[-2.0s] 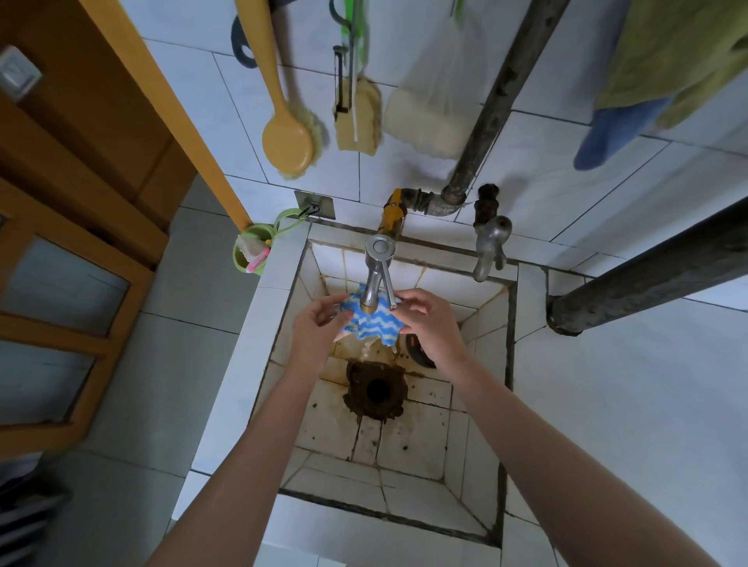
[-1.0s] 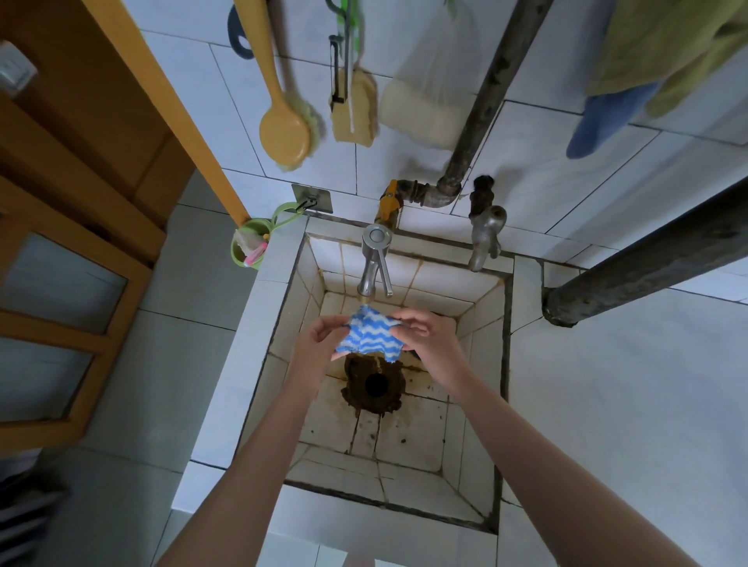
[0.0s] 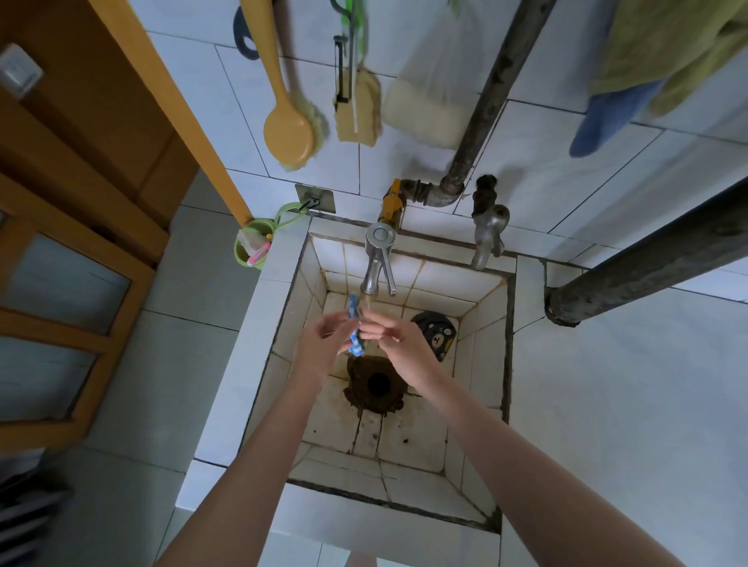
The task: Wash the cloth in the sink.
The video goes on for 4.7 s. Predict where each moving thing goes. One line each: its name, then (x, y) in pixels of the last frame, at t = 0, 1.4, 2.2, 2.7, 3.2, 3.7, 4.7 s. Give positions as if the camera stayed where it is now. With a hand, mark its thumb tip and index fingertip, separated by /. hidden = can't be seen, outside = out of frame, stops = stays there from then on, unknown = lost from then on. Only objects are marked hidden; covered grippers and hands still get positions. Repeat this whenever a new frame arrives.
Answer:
blue and white zigzag cloth: (354, 327) (383, 325) (385, 310) (374, 309) (342, 310) (341, 323) (379, 307)
left hand: (356, 321)/(355, 315) (358, 311)/(362, 312) (357, 303)/(360, 294) (349, 298)/(350, 289) (318, 297)/(320, 290) (314, 311)/(317, 302) (360, 308)/(359, 301)
right hand: (378, 336)/(361, 310) (393, 311)/(391, 305) (395, 286)/(390, 281) (384, 287)/(381, 282) (361, 307)/(363, 298) (361, 315)/(366, 310) (399, 288)/(395, 283)

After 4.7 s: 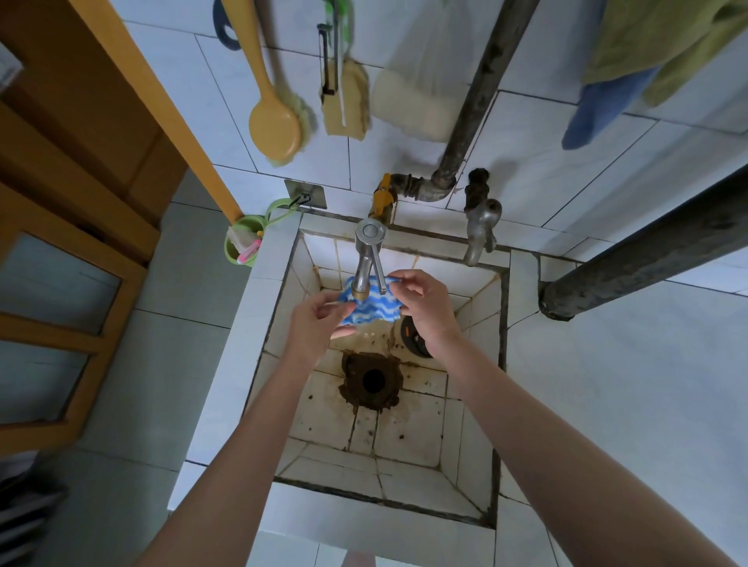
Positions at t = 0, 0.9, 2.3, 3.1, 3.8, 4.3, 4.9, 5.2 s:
blue and white zigzag cloth: (372, 304) (368, 302) (346, 306) (345, 311) (358, 316) (345, 317) (350, 314) (361, 318)
left hand: (352, 305)/(351, 299) (354, 305)/(346, 292) (337, 303)/(340, 291) (333, 312)/(335, 299) (345, 311)/(351, 304) (322, 305)/(332, 306) (326, 290)/(333, 292) (347, 293)/(348, 313)
right hand: (392, 284)/(388, 280) (388, 286)/(387, 281) (365, 306)/(358, 301) (358, 306)/(359, 307) (351, 306)/(353, 299) (373, 312)/(365, 308) (353, 320)/(357, 319) (367, 308)/(367, 304)

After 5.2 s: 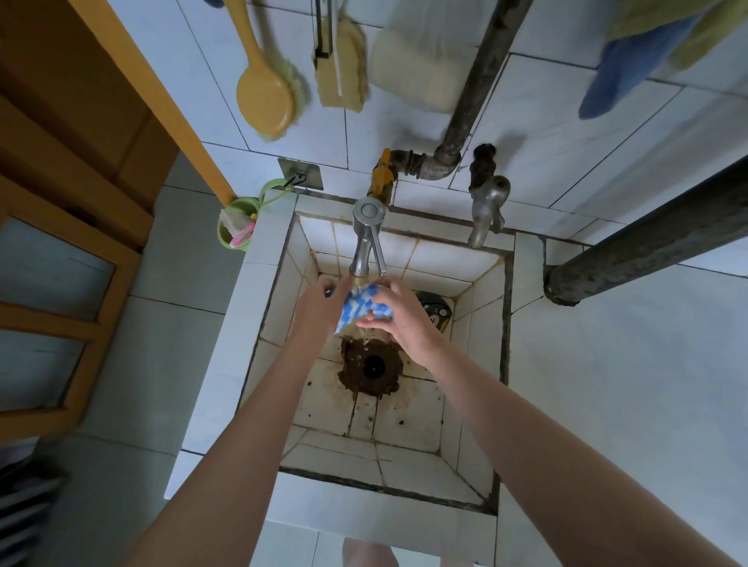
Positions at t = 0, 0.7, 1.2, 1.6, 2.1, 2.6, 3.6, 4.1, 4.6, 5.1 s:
blue and white zigzag cloth: (360, 304) (363, 307) (364, 309) (357, 303) (354, 308) (351, 328) (348, 299) (344, 301) (347, 313) (360, 317)
left hand: (345, 278)/(347, 299) (369, 280)/(361, 297) (347, 281)/(354, 296) (346, 293)/(351, 286) (347, 305)/(354, 302) (353, 325)/(362, 311) (346, 303)/(357, 286) (350, 306)/(357, 283) (352, 318)/(367, 303) (358, 323)/(368, 306)
right hand: (366, 293)/(366, 289) (377, 288)/(371, 293) (370, 289)/(365, 295) (370, 302)/(376, 295) (364, 288)/(370, 292) (360, 281)/(345, 298) (349, 286)/(337, 285) (343, 289)/(336, 279) (349, 295)/(330, 296) (363, 281)/(352, 294)

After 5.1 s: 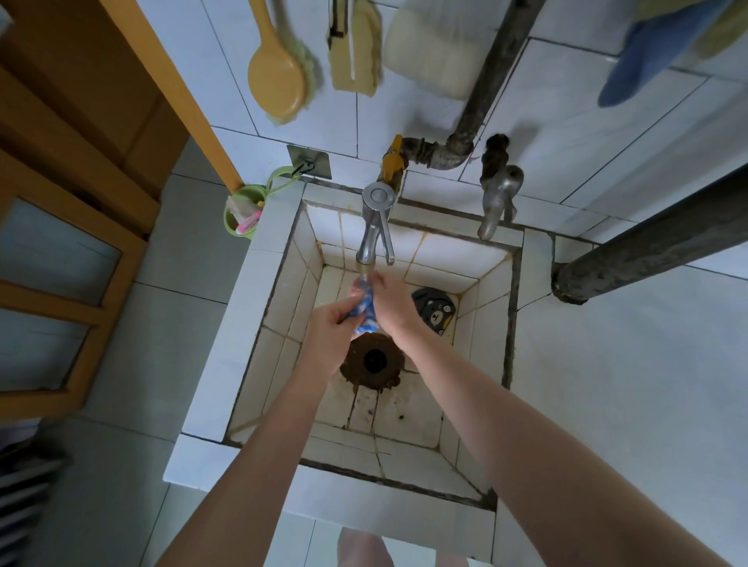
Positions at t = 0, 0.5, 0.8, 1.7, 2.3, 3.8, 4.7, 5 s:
blue and white zigzag cloth: (365, 307) (362, 297) (354, 305) (351, 286) (350, 296) (362, 299) (355, 297) (357, 288)
left hand: (362, 313)/(373, 297) (330, 276)/(374, 285) (329, 278)/(340, 282) (347, 281)/(356, 282) (350, 286)/(359, 281) (357, 297)/(361, 279) (374, 267)/(366, 277) (384, 293)/(364, 278)
right hand: (369, 271)/(357, 284) (365, 291)/(356, 276) (368, 283)/(356, 283) (352, 279)/(334, 277) (357, 276)/(344, 276) (375, 279)/(363, 280) (407, 282)/(394, 273) (425, 266)/(407, 250)

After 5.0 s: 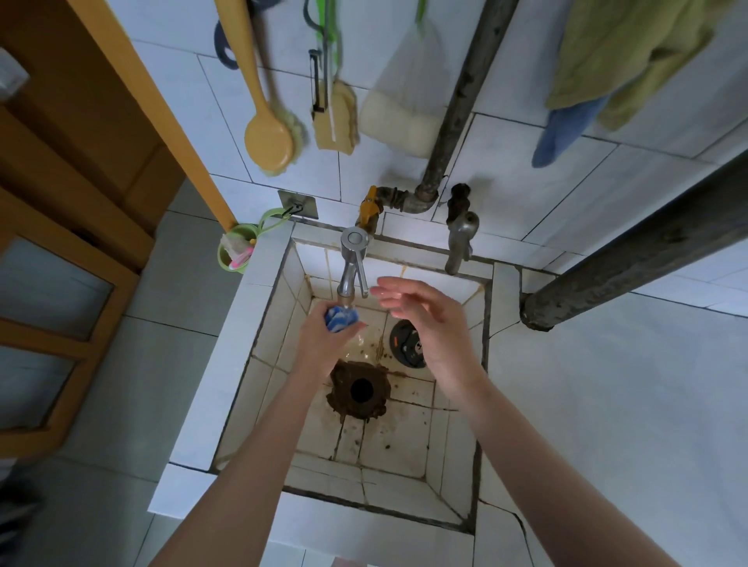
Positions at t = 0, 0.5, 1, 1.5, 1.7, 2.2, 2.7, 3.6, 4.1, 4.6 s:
blue and white zigzag cloth: (340, 318) (326, 342) (326, 348) (332, 351) (328, 351) (326, 351) (332, 355) (376, 385) (420, 397) (409, 401)
left hand: (365, 322)/(347, 308) (347, 344)/(339, 328) (350, 340)/(343, 347) (349, 330)/(340, 370) (342, 332)/(337, 372) (339, 327)/(337, 372) (363, 333)/(345, 362) (362, 324)/(392, 346) (355, 389)/(359, 383) (351, 396)/(345, 381)
right hand: (398, 297)/(380, 284) (376, 311)/(339, 281) (413, 346)/(398, 337) (416, 378)/(403, 373) (415, 377)/(402, 373) (408, 378)/(396, 373) (402, 375)/(391, 371) (386, 352)/(359, 359) (399, 365)/(404, 381) (396, 354)/(395, 381)

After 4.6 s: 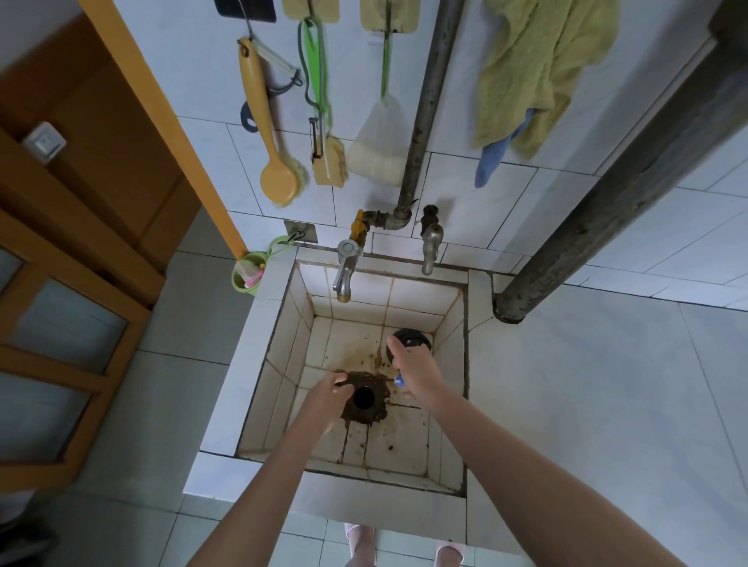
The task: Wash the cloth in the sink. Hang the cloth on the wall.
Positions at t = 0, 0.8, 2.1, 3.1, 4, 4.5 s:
blue and white zigzag cloth: (400, 379) hidden (347, 394) (388, 350) (385, 346) (385, 353)
left hand: (353, 382)/(347, 373) (356, 388)/(349, 372) (345, 343)/(353, 372) (385, 344)/(376, 335) (379, 325)/(379, 317) (378, 332)/(376, 334)
right hand: (387, 341)/(388, 363) (393, 346)/(392, 367) (372, 370)/(366, 376) (408, 334)/(401, 337) (389, 345)/(381, 319) (392, 337)/(391, 331)

